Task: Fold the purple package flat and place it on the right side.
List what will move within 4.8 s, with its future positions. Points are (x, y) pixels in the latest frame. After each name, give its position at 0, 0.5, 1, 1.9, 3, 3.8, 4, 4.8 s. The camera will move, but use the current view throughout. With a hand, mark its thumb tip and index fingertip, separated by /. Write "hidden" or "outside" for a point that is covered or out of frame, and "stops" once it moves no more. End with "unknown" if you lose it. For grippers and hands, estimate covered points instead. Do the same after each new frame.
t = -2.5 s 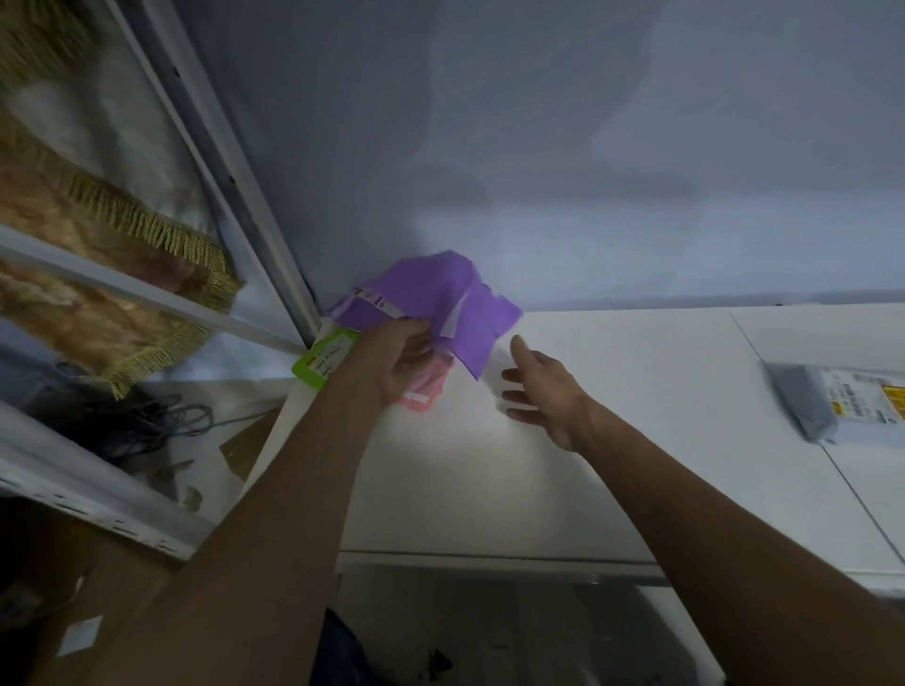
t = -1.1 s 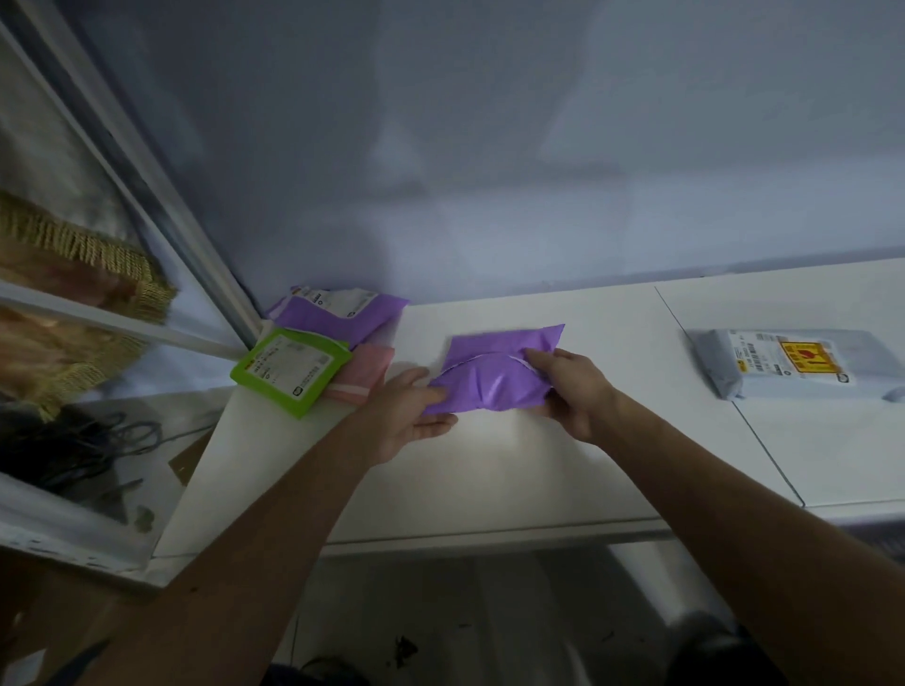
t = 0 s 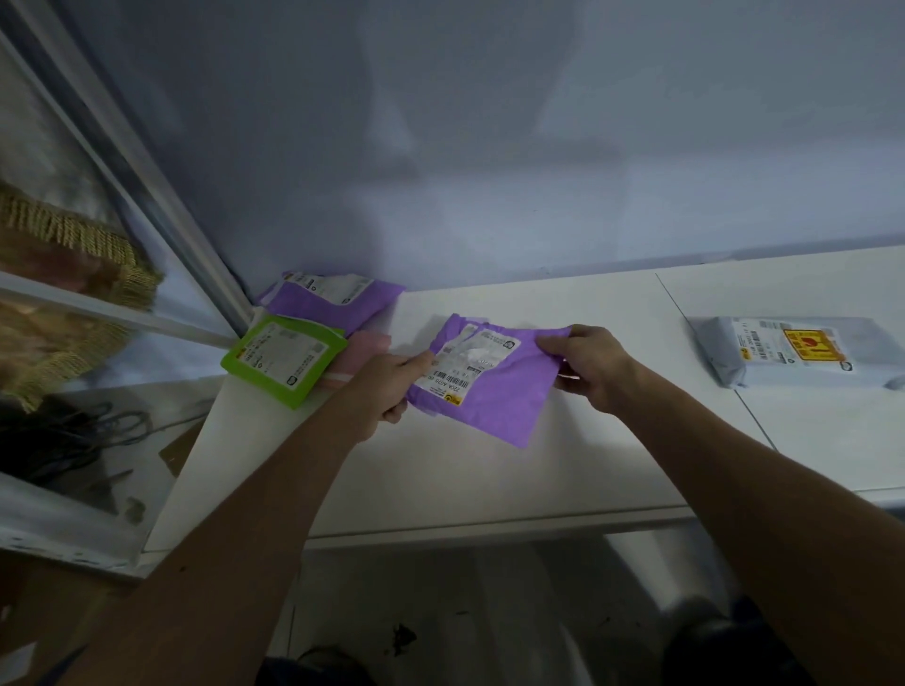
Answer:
purple mailer bag with white label: (489, 376) (493, 412) (497, 432) (494, 416) (497, 405) (490, 408) stops
left hand: (431, 351)/(435, 379) (443, 359)/(430, 380) (471, 362)/(469, 356) (476, 369)/(466, 375) (453, 397)/(450, 400) (499, 359)/(488, 334) (495, 368)/(482, 341) (476, 383)/(462, 367)
right hand: (536, 342)/(539, 343) (489, 356)/(515, 324) (466, 373)/(474, 372) (485, 372)/(489, 369) (538, 368)/(540, 378) (473, 390)/(484, 337) (467, 392)/(482, 340) (494, 376)/(501, 347)

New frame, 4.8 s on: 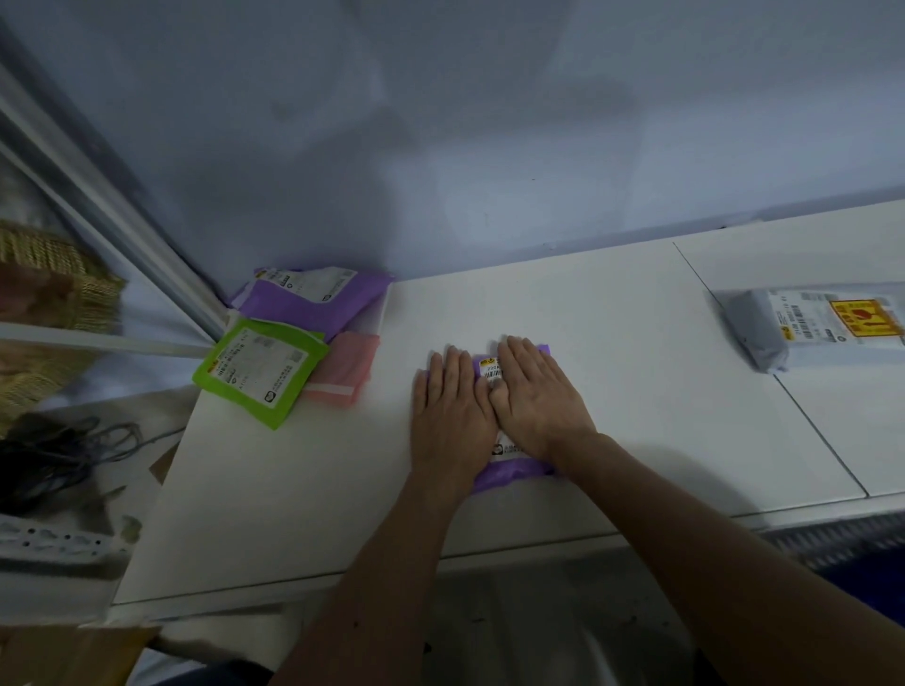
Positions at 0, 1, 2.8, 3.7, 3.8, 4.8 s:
purple mailer bag with white label: (492, 419) (490, 417) (502, 418) (511, 416) (509, 416) (497, 419)
left hand: (477, 385)/(461, 365) (479, 379)/(454, 362) (508, 307)/(529, 331) (392, 346)/(415, 347) (394, 342)/(416, 342) (498, 413)/(471, 372)
right hand: (497, 379)/(503, 340) (496, 376)/(504, 337) (507, 305)/(470, 329) (568, 306)/(541, 319) (566, 302)/(538, 318) (503, 394)/(517, 354)

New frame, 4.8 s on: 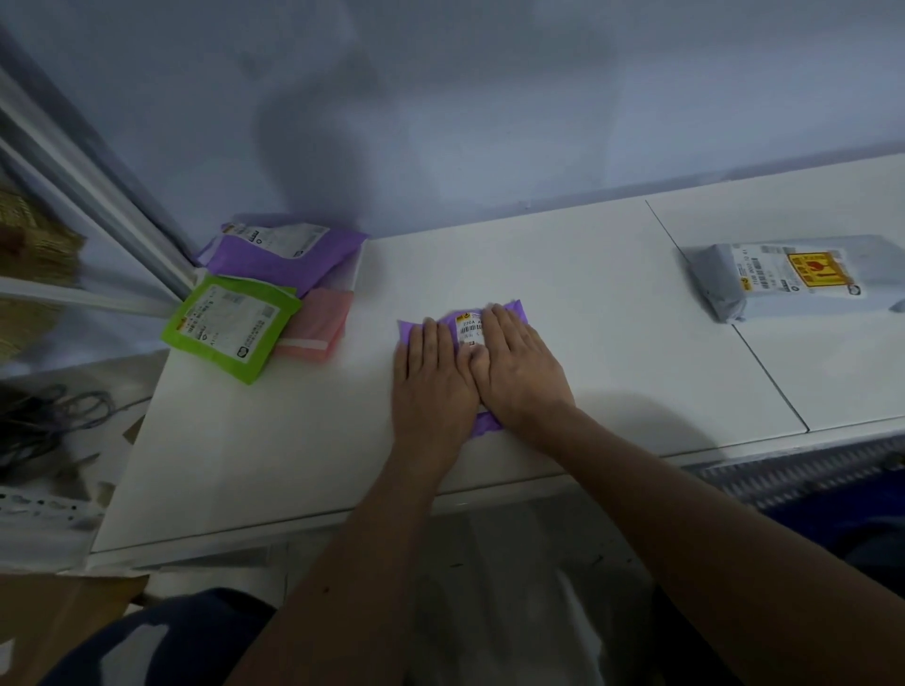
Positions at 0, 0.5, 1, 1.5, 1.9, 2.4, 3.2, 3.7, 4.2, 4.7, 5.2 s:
left hand: (472, 363)/(446, 327) (471, 365)/(445, 323) (456, 355)/(446, 336) (472, 368)/(457, 328) (462, 376)/(444, 335) (484, 390)/(449, 324) (469, 373)/(445, 356) (460, 396)/(454, 348) (383, 351)/(393, 353) (365, 332)/(391, 345) (378, 329)/(394, 337)
right hand: (476, 345)/(490, 308) (473, 342)/(487, 309) (464, 336)/(464, 320) (463, 351)/(464, 329) (455, 340)/(462, 300) (441, 346)/(460, 301) (473, 349)/(497, 307) (478, 340)/(498, 310) (535, 329)/(542, 335) (504, 319)/(498, 319) (506, 340)/(504, 334)

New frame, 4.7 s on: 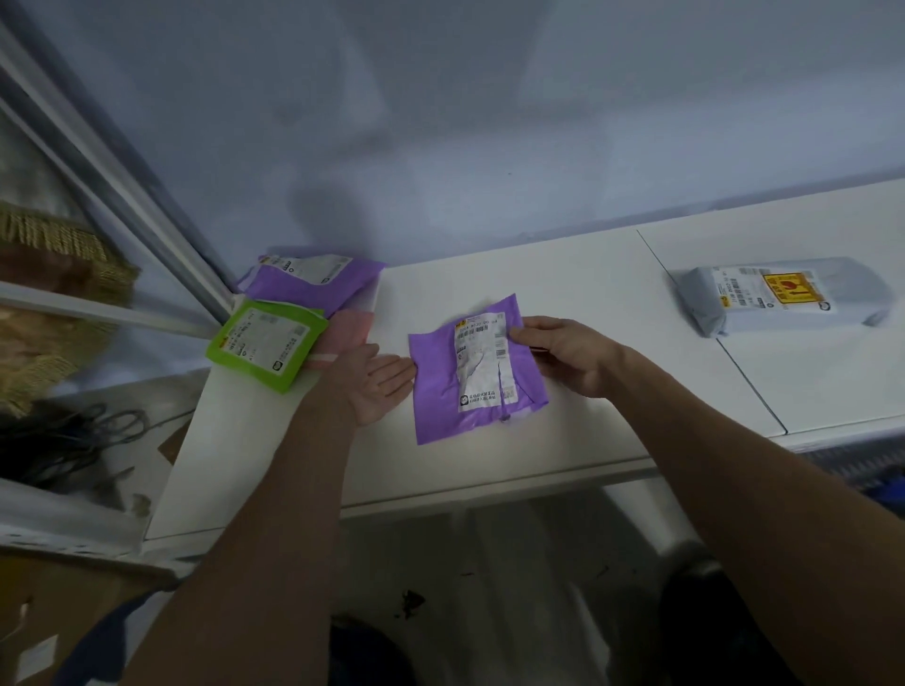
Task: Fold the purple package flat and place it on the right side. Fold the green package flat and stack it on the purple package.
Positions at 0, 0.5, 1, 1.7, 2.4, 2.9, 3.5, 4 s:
purple mailer bag with white label: (477, 371) (484, 369) (541, 346) (665, 326) (759, 291) (760, 294) (774, 292) (773, 285)
left hand: (385, 348)/(406, 360) (396, 345)/(409, 353) (497, 341)/(502, 343) (619, 316)/(625, 317) (720, 274)/(724, 272) (720, 277)/(726, 277) (648, 282)/(652, 289) (435, 307)/(443, 312)
right hand: (507, 334)/(502, 335) (509, 353)/(507, 348) (580, 325)/(571, 328) (722, 294)/(705, 301) (819, 259)/(815, 267) (846, 260)/(830, 262) (776, 226)/(755, 220) (551, 275)/(544, 282)

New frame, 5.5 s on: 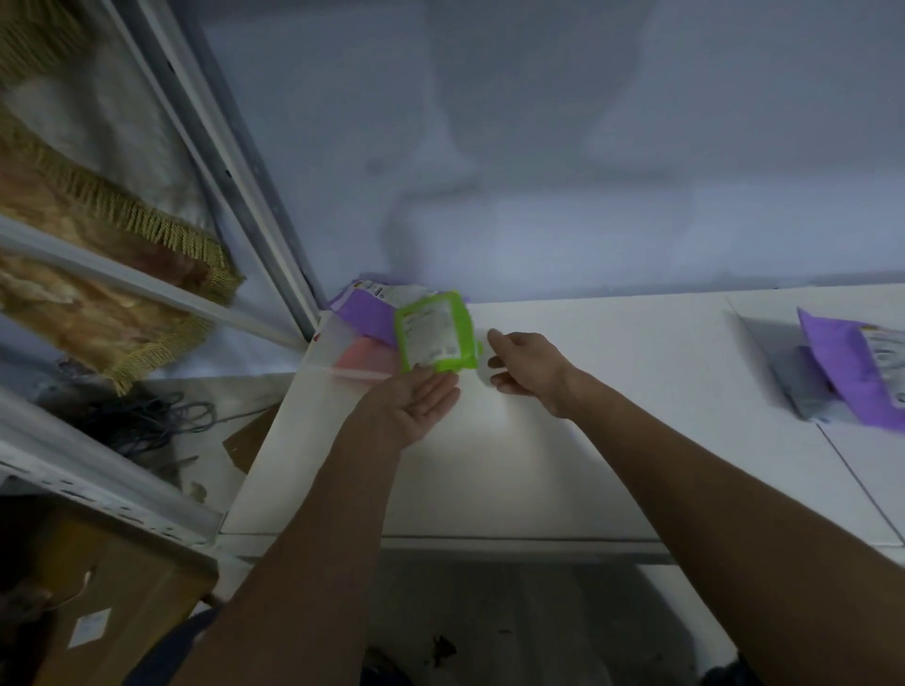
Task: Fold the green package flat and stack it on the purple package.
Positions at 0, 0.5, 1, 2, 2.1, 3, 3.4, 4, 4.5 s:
green mailer bag with white label: (434, 334) (535, 353) (539, 384) (545, 427) (544, 425) (550, 435) stops
left hand: (439, 373)/(442, 371) (496, 396)/(495, 418) (525, 393)/(534, 382) (567, 412)/(548, 399) (555, 433)/(543, 426) (554, 433)/(541, 406) (552, 429)/(542, 399) (523, 415)/(513, 399) (546, 413)/(539, 397)
right hand: (490, 331)/(486, 355) (542, 349)/(541, 339) (550, 348)/(549, 343) (569, 373)/(573, 361) (541, 394)/(542, 386) (549, 401)/(540, 380) (549, 397)/(540, 374) (564, 402)/(568, 373) (550, 381)/(549, 359)

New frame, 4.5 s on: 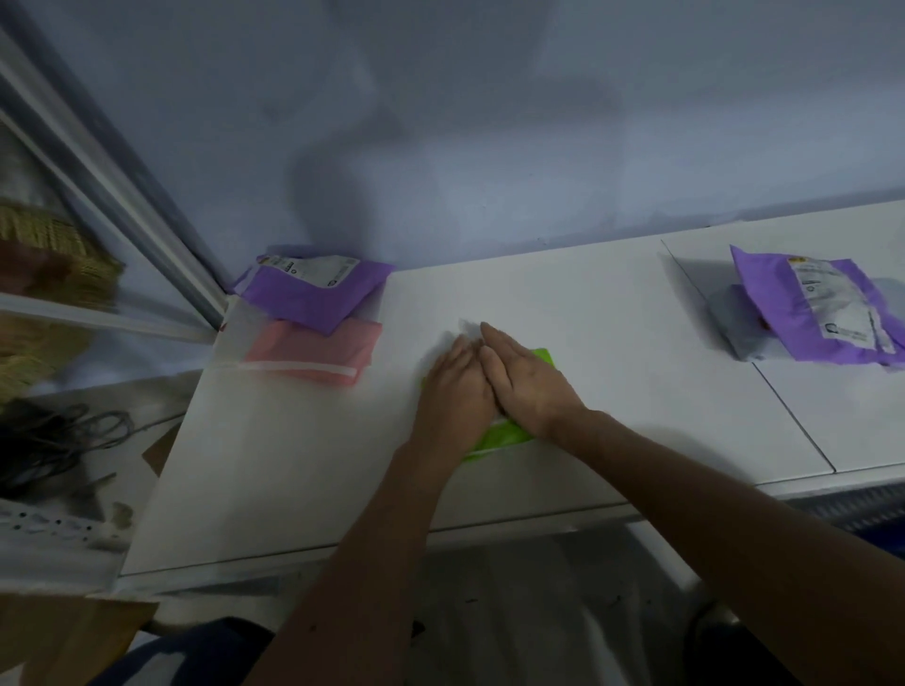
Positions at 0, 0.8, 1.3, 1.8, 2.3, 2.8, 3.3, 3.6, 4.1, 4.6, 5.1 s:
green mailer bag with white label: (491, 403) (491, 407) (497, 402) (508, 400) (493, 406) (492, 403) (497, 406) (495, 405) (502, 407) (500, 414) (511, 372)
left hand: (486, 384)/(479, 367) (463, 393)/(452, 378) (474, 356)/(466, 357) (481, 389)/(459, 368) (469, 406)/(444, 384) (508, 398)/(489, 372) (496, 423)/(459, 383) (489, 435)/(437, 380) (419, 386)/(425, 379) (466, 393)/(476, 397) (470, 350)/(484, 357)
right hand: (486, 350)/(485, 325) (505, 383)/(507, 343) (485, 384)/(486, 353) (472, 415)/(465, 373) (498, 432)/(504, 348) (493, 432)/(497, 358) (512, 435)/(511, 352) (516, 429)/(530, 353) (556, 372)/(568, 364) (544, 376)/(546, 376) (552, 352)/(541, 355)

